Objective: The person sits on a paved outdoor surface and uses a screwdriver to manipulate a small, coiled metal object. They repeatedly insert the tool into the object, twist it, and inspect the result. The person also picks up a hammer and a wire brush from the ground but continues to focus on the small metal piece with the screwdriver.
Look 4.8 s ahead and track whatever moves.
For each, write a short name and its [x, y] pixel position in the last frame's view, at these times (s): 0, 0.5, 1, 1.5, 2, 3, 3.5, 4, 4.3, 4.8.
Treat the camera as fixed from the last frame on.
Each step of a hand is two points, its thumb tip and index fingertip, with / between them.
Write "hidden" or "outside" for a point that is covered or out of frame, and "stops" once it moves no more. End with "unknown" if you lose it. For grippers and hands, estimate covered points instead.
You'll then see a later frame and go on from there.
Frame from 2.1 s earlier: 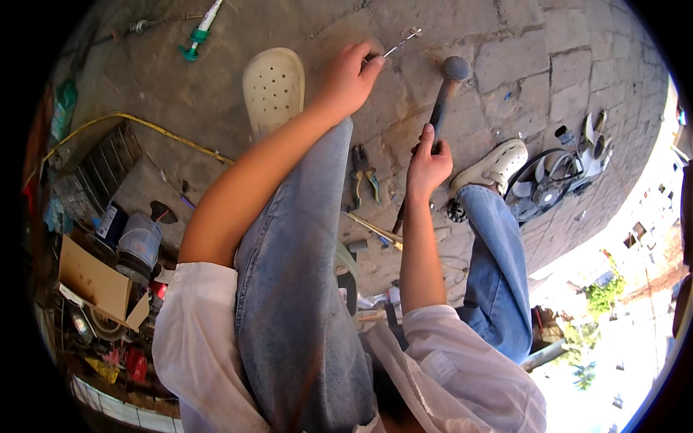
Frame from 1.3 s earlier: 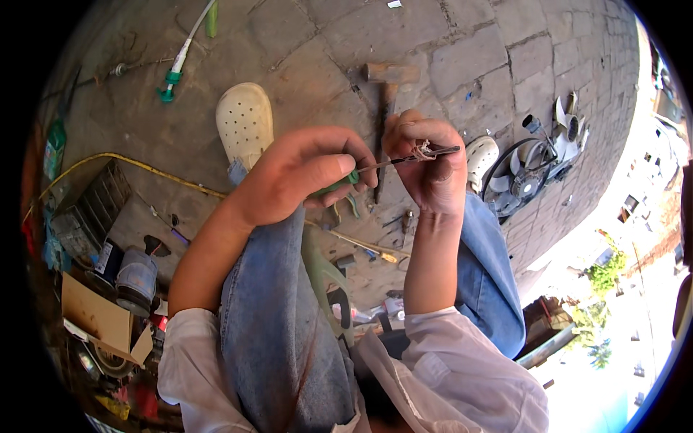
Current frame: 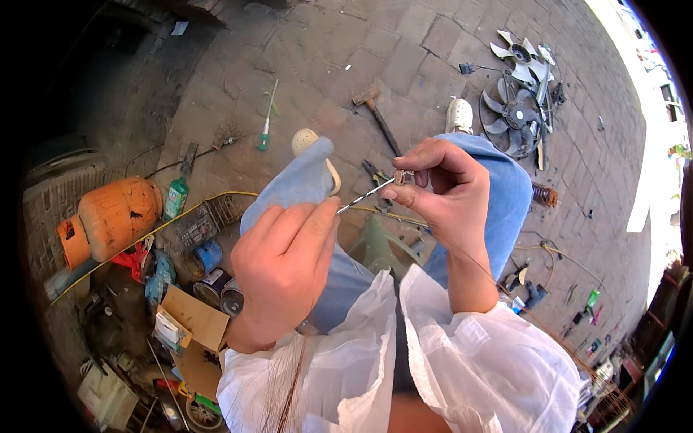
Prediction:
green-handled flathead screwdriver: [342, 210] [434, 289] [434, 388] [435, 397] [438, 398] [443, 405] [470, 418] [480, 416] [458, 414] [476, 414]
small coiled copper piece: [403, 178] [425, 325] [474, 387] [469, 398] [474, 394] [493, 400] [484, 407] [484, 399] [486, 389] [481, 398]
left hand: [325, 227]/[329, 202] [406, 319]/[405, 305] [454, 389]/[454, 391] [449, 398]/[450, 390] [450, 406]/[447, 381] [451, 413]/[459, 396] [464, 399]/[468, 424] [467, 392]/[486, 424] [451, 395]/[457, 422] [462, 386]/[466, 421]
right hand: [382, 198]/[397, 168] [421, 347]/[436, 332] [473, 406]/[471, 367] [449, 401]/[469, 394] [452, 400]/[470, 391] [497, 420]/[485, 381] [489, 416]/[479, 379] [487, 407]/[480, 371] [493, 409]/[479, 369] [480, 405]/[477, 374]

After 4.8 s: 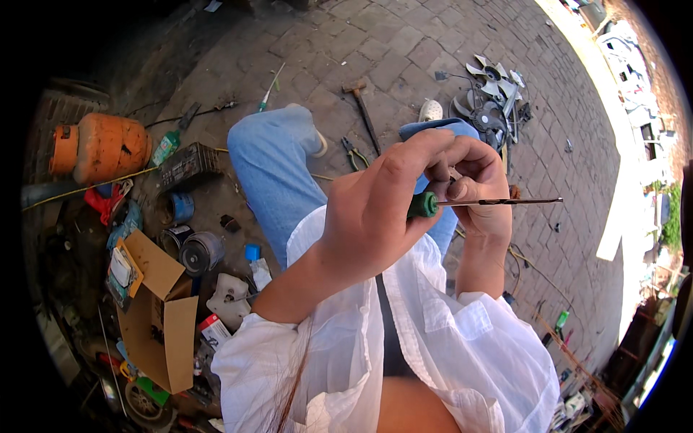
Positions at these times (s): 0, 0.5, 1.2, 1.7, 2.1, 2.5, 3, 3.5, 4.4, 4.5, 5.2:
green-handled flathead screwdriver: [457, 202] [416, 174] [433, 181] [445, 200] [437, 190] [428, 195] [412, 158] [420, 171] [410, 173] [402, 154] [415, 155]
small coiled copper piece: [454, 175] [468, 163] [448, 166] [447, 165] [447, 168] [448, 167] [454, 158] [442, 159] [474, 150] [467, 157] [442, 177]
left hand: [432, 188]/[438, 130] [407, 176]/[410, 132] [430, 184]/[422, 123] [428, 182]/[422, 122] [418, 185]/[414, 122] [422, 200]/[416, 138] [423, 175]/[412, 123] [422, 159]/[407, 130] [422, 190]/[422, 171] [431, 188]/[419, 154] [437, 184]/[432, 142]
right hand: [458, 195]/[442, 161] [484, 177]/[448, 153] [443, 188]/[437, 152] [446, 182]/[441, 149] [455, 185]/[436, 157] [471, 170]/[446, 162] [465, 164]/[456, 152] [462, 151]/[451, 153] [483, 163]/[473, 147] [481, 169]/[464, 152] [478, 170]/[437, 156]

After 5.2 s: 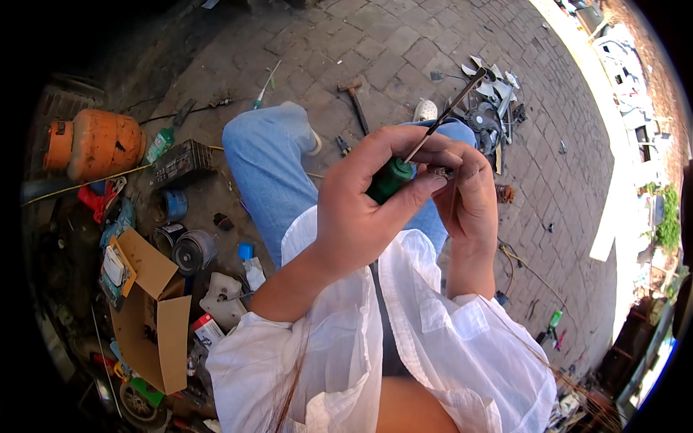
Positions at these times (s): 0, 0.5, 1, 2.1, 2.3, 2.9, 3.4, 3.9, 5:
green-handled flathead screwdriver: [415, 150] [493, 159] [476, 184] [478, 194] [476, 193] [453, 171] [448, 170] [380, 263] [384, 205]
small coiled copper piece: [442, 173] [426, 171] [411, 169] [416, 174] [412, 175] [421, 174] [406, 169] [353, 154] [353, 182]
left hand: [437, 180]/[432, 138] [422, 176]/[416, 138] [402, 173]/[392, 141] [407, 180]/[393, 148] [405, 182]/[391, 150] [418, 192]/[397, 133] [403, 175]/[380, 143] [354, 172]/[325, 134] [355, 192]/[331, 151]
right hand: [477, 167]/[436, 153] [539, 156]/[508, 139] [417, 187]/[431, 168] [422, 182]/[433, 174] [420, 181]/[431, 171] [431, 175]/[422, 172] [418, 171]/[408, 172] [381, 270]/[355, 256] [391, 218]/[379, 205]

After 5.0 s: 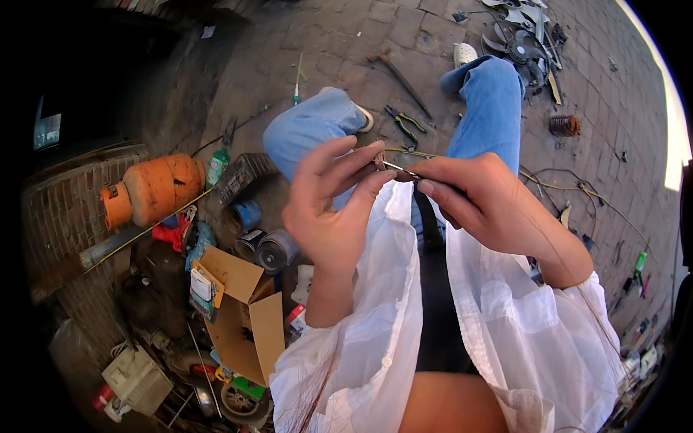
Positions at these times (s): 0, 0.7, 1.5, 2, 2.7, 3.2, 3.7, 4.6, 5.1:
green-handled flathead screwdriver: [420, 178] [422, 151] [410, 171] [395, 167] [398, 165] [401, 160] [395, 158] [395, 164] [406, 161]
small coiled copper piece: [380, 161] [356, 158] [353, 151] [350, 150] [342, 161] [344, 157] [347, 155] [352, 153] [341, 147]
left hand: [387, 171]/[346, 137] [366, 166]/[316, 141] [358, 162]/[316, 136] [358, 160]/[316, 140] [352, 177]/[327, 136] [345, 173]/[323, 132] unknown
right hand: [430, 190]/[417, 178] [429, 170]/[423, 160] [426, 188]/[433, 185] [430, 197]/[424, 176] [437, 168]/[404, 137] [424, 175]/[403, 147] [432, 175]/[405, 140] [436, 181]/[414, 159] [430, 178]/[426, 168]

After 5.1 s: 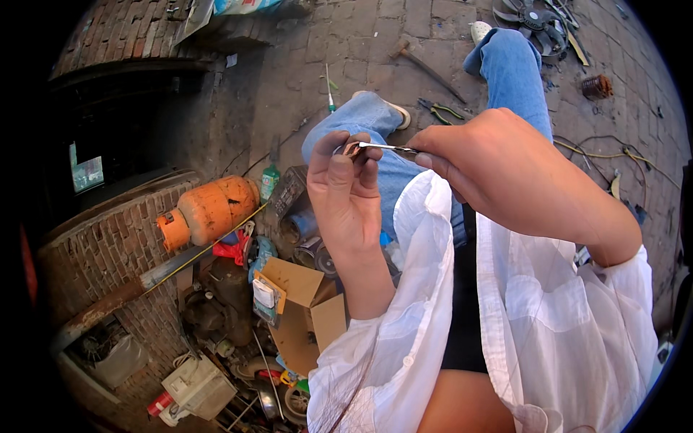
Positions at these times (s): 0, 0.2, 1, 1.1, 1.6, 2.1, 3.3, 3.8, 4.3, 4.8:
green-handled flathead screwdriver: [415, 152] [416, 151] [426, 186] [432, 183] [479, 189] [455, 189] [462, 149] [460, 148] [444, 159] [458, 153]
small coiled copper piece: [353, 150] [357, 150] [435, 188] [439, 189] [392, 175] [403, 180] hidden [427, 175] [420, 179] [411, 181]
left hand: [333, 165]/[340, 133] [345, 162]/[340, 133] [429, 219]/[438, 150] [440, 221]/[453, 164] [424, 196]/[393, 141] [427, 194]/[396, 153] [423, 179]/[414, 147] [428, 182]/[416, 145] [420, 182]/[412, 150] [435, 193]/[414, 154]
right hand: [440, 165]/[437, 155] [437, 161]/[435, 155] [460, 193]/[432, 222] [462, 198]/[438, 225] [478, 197]/[448, 196] [469, 197]/[446, 201] [436, 175]/[437, 168] [436, 177]/[446, 167] [432, 182]/[433, 167] [432, 178]/[431, 182]

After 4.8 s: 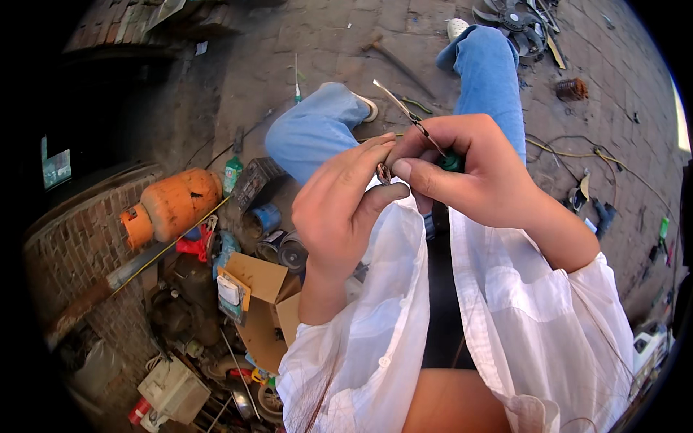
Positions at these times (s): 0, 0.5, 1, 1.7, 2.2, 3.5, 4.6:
green-handled flathead screwdriver: [435, 145] [423, 134] [417, 178] [431, 144] [427, 147] stops
small coiled copper piece: [383, 173] [372, 165] [361, 167] [388, 176] [385, 184] [383, 194] [385, 191]
left hand: [407, 186]/[387, 145] [388, 172]/[374, 137] [375, 177]/[362, 144] [401, 188]/[383, 146] [412, 204]/[388, 151] [397, 205]/[360, 161] [396, 203]/[368, 163]
right hand: [407, 171]/[405, 175] [415, 150]/[409, 159] [427, 189]/[411, 186] [401, 174]/[402, 181] [397, 176]/[396, 186] [401, 194]/[403, 191] [402, 190]/[399, 183]

